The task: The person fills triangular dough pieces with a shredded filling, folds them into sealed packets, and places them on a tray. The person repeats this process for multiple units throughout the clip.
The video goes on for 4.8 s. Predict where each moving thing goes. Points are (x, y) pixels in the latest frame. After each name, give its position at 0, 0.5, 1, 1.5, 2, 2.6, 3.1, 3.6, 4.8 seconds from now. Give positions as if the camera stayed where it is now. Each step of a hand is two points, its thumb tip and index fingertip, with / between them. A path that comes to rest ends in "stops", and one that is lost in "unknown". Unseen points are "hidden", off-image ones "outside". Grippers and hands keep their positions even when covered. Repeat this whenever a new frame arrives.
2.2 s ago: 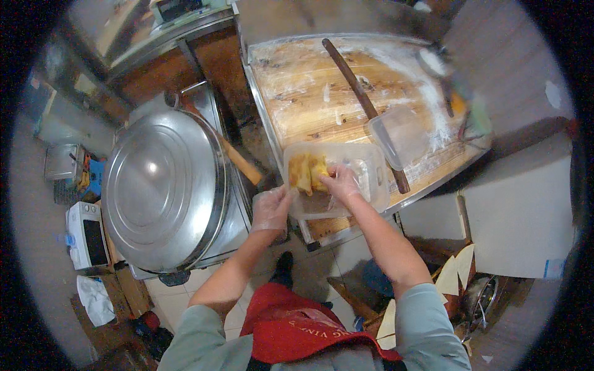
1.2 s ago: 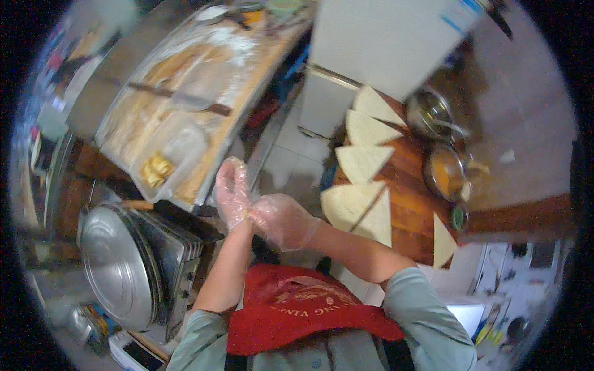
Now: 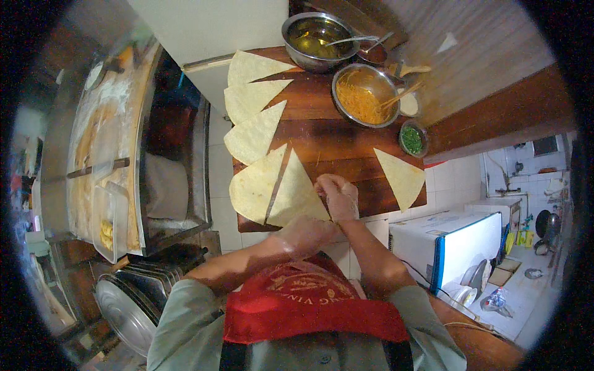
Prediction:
triangular dough piece: (297, 195) (298, 198) (331, 160) (328, 166) stops
handful of shredded orange filling: hidden hidden hidden hidden hidden (358, 108) (366, 99) (372, 92) (328, 169)
left hand: (324, 240)/(324, 230) (294, 212)/(292, 208) (331, 167)/(328, 164) (310, 198)/(301, 208) (314, 206)/(311, 214) (307, 202)/(303, 207) (309, 190)/(297, 190) (316, 193)/(307, 197) (330, 185)/(323, 172)
right hand: (320, 181)/(319, 183) (318, 212)/(328, 209) (352, 172)/(348, 166) (365, 119)/(373, 104) (359, 105)/(355, 93) (364, 110)/(358, 96) (366, 99)/(364, 90) (370, 94)/(368, 86) (331, 164)/(327, 159)

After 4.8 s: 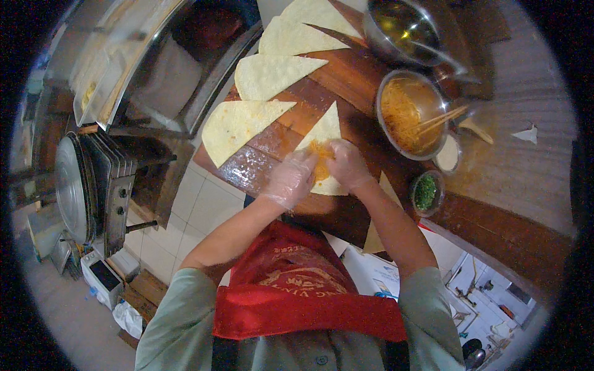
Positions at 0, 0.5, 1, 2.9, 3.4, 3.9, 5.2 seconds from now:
handful of shredded orange filling: (321, 159) (318, 158) (318, 156) (324, 145) stops
left hand: (311, 176)/(314, 157) (304, 183)/(303, 180) (298, 181)/(298, 174) (319, 176)/(317, 175) (298, 198)/(312, 181) (308, 182)/(315, 176) (309, 169)/(317, 161)
right hand: (328, 156)/(327, 147) (331, 154)/(334, 146) (325, 181)/(324, 171) (318, 197)/(316, 185) (324, 198)/(323, 180) (316, 197)/(323, 175) (332, 163)/(343, 155)

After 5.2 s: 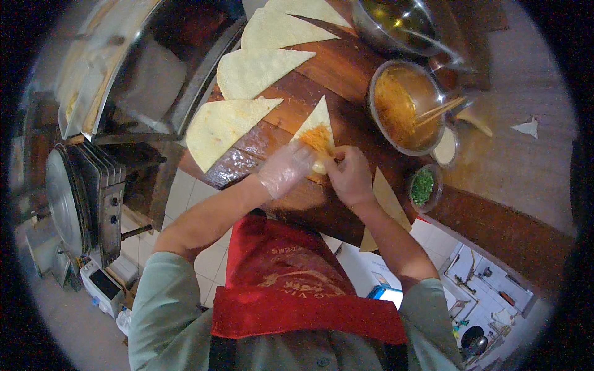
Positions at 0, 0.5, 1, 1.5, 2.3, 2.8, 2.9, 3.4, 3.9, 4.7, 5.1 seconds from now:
triangular dough piece: (317, 148) (317, 148) (315, 157) (314, 149) (312, 158) (310, 154) (312, 154) (313, 148) (310, 131) (143, 153) (66, 108)
left hand: (301, 168)/(309, 159) (305, 160)/(311, 149) (301, 172)/(309, 154) (307, 154)/(311, 135) (298, 178)/(310, 162) (302, 158)/(307, 151) (301, 156)/(307, 145) (305, 154)/(312, 142) (302, 140)/(304, 139) (141, 164)/(142, 156) (64, 147)/(63, 146)
right hand: (325, 162)/(336, 153) (321, 166)/(322, 152) (318, 170)/(320, 157) (325, 165)/(324, 149) (317, 173)/(315, 159) (322, 172)/(322, 156) (324, 167)/(323, 151) (322, 161)/(321, 141) (319, 139)/(323, 121) (159, 157)/(158, 148) (75, 101)/(82, 90)

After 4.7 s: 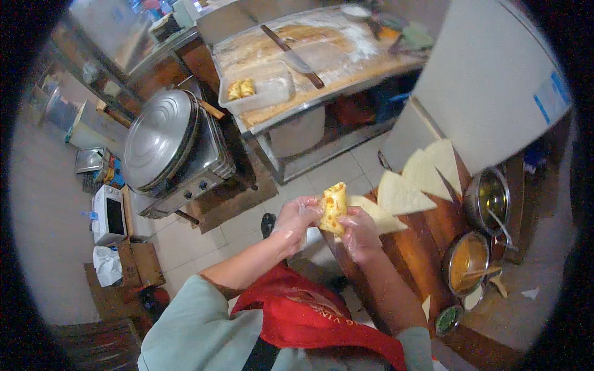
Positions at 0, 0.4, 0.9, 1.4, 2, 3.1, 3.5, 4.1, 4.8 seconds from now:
triangular dough piece: (333, 208) (268, 98) (267, 92) (271, 94) (264, 82) stops
triangular dough piece: (426, 308) (426, 308) (426, 308) (426, 308) (426, 308) (426, 308) (426, 308) (426, 308) (405, 327)
left hand: (322, 211)/(321, 204) (224, 115)/(221, 113) (230, 100)/(230, 104) (231, 103)/(231, 102) (281, 126)/(282, 120) (394, 335)/(381, 338) (376, 334)/(374, 331) (448, 229)/(446, 233) (402, 243)/(398, 246)
right hand: (343, 219)/(337, 210) (276, 100)/(281, 96) (269, 96)/(274, 93) (271, 98)/(278, 97) (310, 80)/(324, 86) (467, 332)/(469, 291) (457, 292)/(446, 276) (392, 264)/(389, 271) (406, 336)/(401, 344)

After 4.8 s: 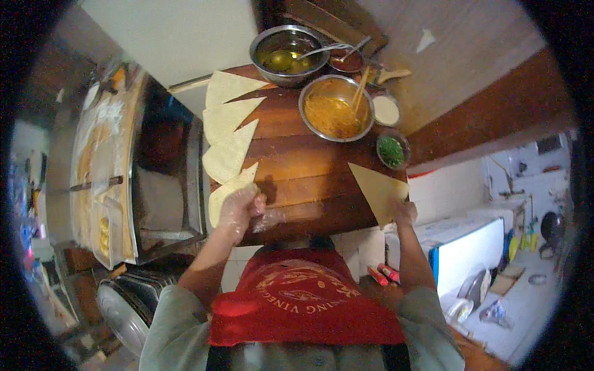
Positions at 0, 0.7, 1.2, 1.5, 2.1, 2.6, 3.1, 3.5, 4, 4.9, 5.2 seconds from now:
triangular dough piece: (381, 192) (334, 173) (348, 201) (320, 161) (314, 183) stops
handful of shredded orange filling: hidden hidden hidden hidden hidden hidden hidden hidden (329, 115) (326, 143) (307, 186)
left hand: (253, 188)/(258, 191) (292, 179)/(286, 178) (285, 176)/(281, 178) (254, 170)/(254, 176) (286, 185)/(281, 184) (306, 189)/(304, 180) (305, 209)/(297, 210) (298, 216)/(288, 217) (295, 210)/(286, 217) (283, 196)/(277, 200) (294, 190)/(292, 186)
right hand: (392, 194)/(400, 201) (347, 177)/(343, 161) (346, 193)/(344, 187) (338, 173)/(336, 158) (340, 198)/(342, 198) (336, 128)/(339, 115) (327, 126)/(323, 111) (321, 122)/(312, 109) (333, 115)/(326, 104) (333, 147)/(326, 135) (315, 192)/(306, 178)

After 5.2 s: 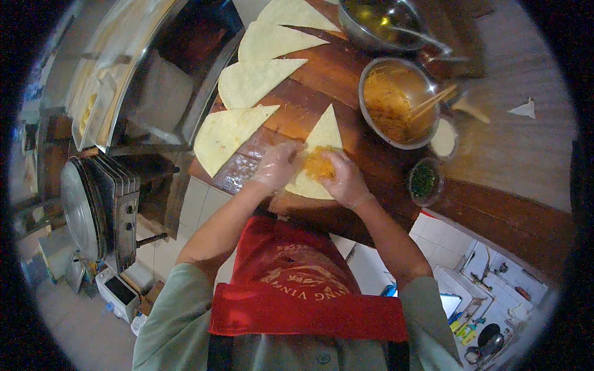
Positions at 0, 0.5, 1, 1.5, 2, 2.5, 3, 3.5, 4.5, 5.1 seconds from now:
left hand: (302, 158)/(302, 152) (309, 171)/(311, 160) (306, 187)/(307, 182) (308, 169)/(315, 151) (296, 186)/(301, 172) (298, 181)/(301, 169) (306, 192)/(312, 182) (290, 184)/(282, 177) (300, 191)/(300, 184) (309, 197)/(320, 185)
right hand: (323, 174)/(323, 153) (330, 153)/(329, 147) (335, 158)/(338, 148) (327, 167)/(332, 158) (329, 168)/(334, 161) (331, 184)/(335, 178) (344, 178)/(347, 173) (392, 129)/(399, 124) (324, 195)/(326, 188) (333, 193)/(329, 181)

